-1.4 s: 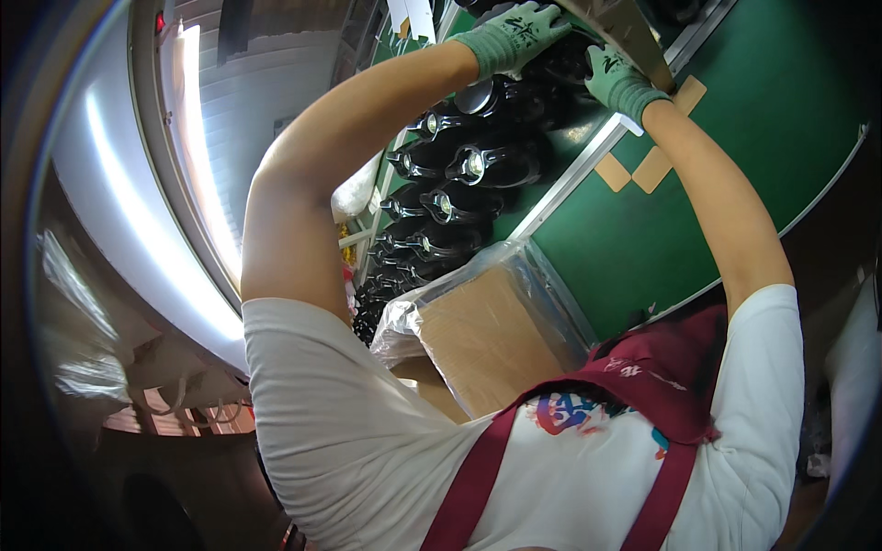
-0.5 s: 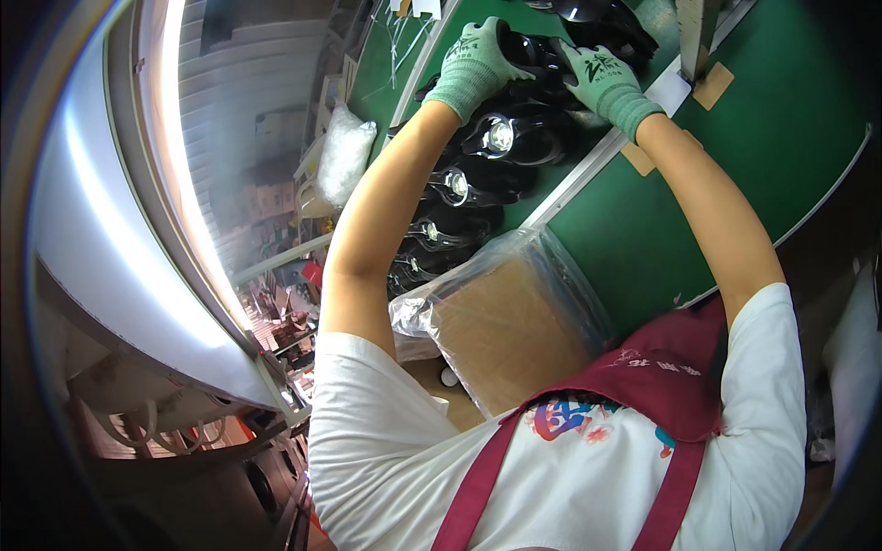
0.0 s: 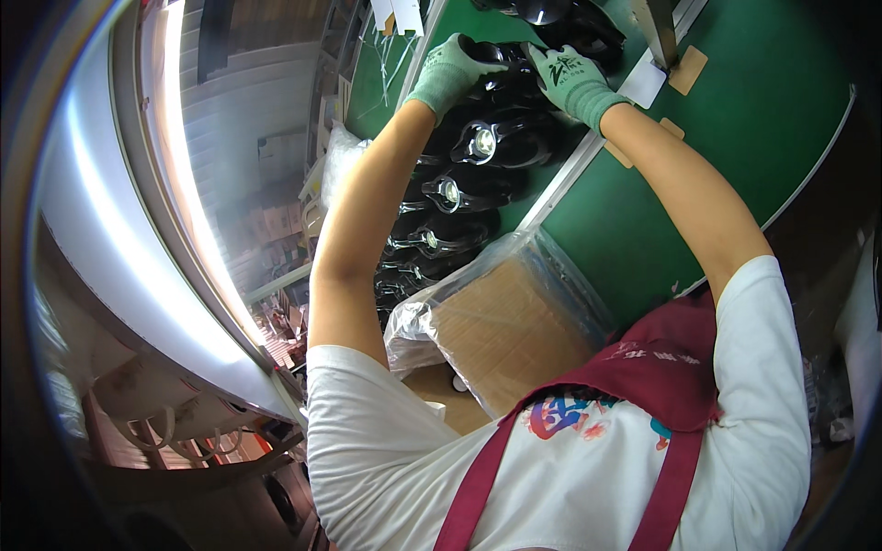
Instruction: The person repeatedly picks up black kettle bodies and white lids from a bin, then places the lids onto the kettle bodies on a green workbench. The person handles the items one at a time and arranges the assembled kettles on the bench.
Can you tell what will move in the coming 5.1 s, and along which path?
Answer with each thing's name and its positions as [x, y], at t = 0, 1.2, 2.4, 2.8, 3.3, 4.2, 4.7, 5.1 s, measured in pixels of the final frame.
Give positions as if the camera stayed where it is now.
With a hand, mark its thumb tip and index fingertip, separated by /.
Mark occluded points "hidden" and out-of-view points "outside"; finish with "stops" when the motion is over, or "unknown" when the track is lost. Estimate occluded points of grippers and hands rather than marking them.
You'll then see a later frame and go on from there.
black round kettle lid: [477, 52] [476, 64] [485, 77] stops
black round kettle lid: hidden hidden [397, 6] outside outside outside outside outside
left hand: [506, 73]/[476, 44] [490, 84]/[526, 63] outside outside outside outside outside outside
right hand: [542, 78]/[531, 46] [554, 82]/[532, 44] [602, 83]/[595, 44] outside outside stops

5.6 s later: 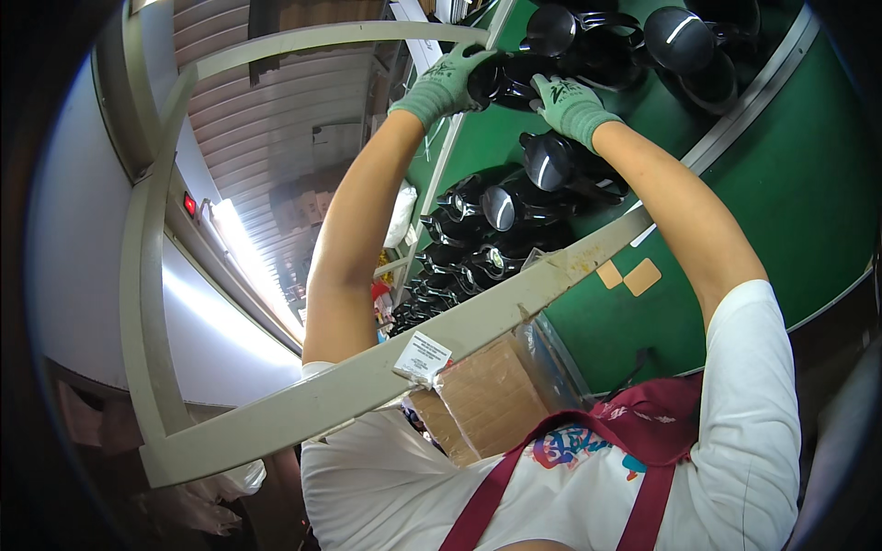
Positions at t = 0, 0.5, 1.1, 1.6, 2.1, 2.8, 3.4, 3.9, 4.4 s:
left hand: [485, 106]/[490, 46] [497, 70]/[472, 68] [492, 65]/[473, 28] [496, 66]/[473, 58] [496, 80]/[478, 56] [504, 70]/[489, 32] [503, 75]/[477, 59] [483, 102]/[476, 44] [475, 216]/[439, 171]
right hand: [531, 103]/[537, 85] [532, 100]/[537, 81] [534, 99]/[538, 79] [534, 99]/[541, 79] [534, 97]/[540, 76] [537, 95]/[542, 74] [541, 95]/[544, 75] [538, 95]/[542, 79] [548, 86]/[553, 62]

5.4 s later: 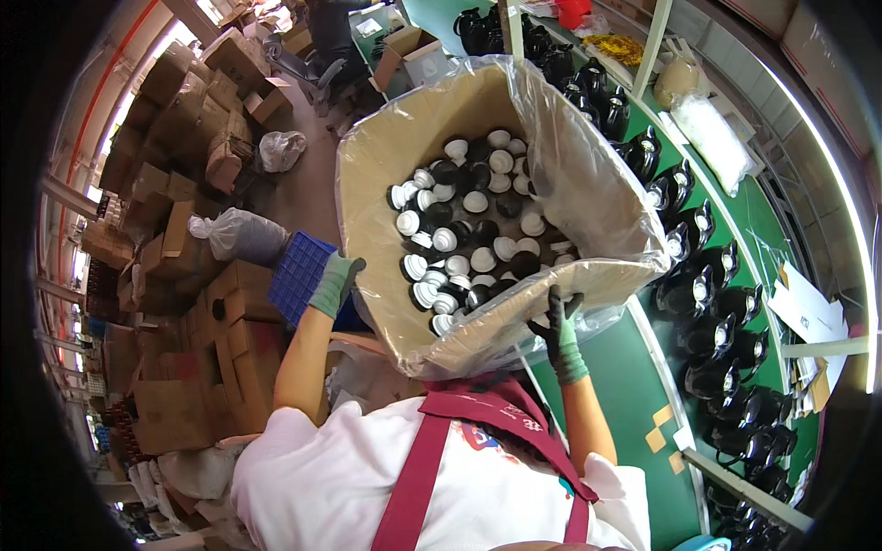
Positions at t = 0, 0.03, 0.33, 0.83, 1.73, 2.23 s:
plastic-lined cardboard box of lids: [489, 220] [495, 219] [488, 224] [471, 213] [457, 182] [467, 179]
left hand: [367, 263]/[365, 254] [370, 256]/[368, 247] [359, 275]/[355, 263] [350, 296]/[354, 284] [340, 240]/[338, 233] [426, 146]/[419, 135]
right hand: [534, 316]/[566, 290] [537, 308]/[569, 285] [600, 338]/[596, 328] [572, 268]/[580, 245] [592, 212]/[589, 195] [485, 198]/[482, 173]

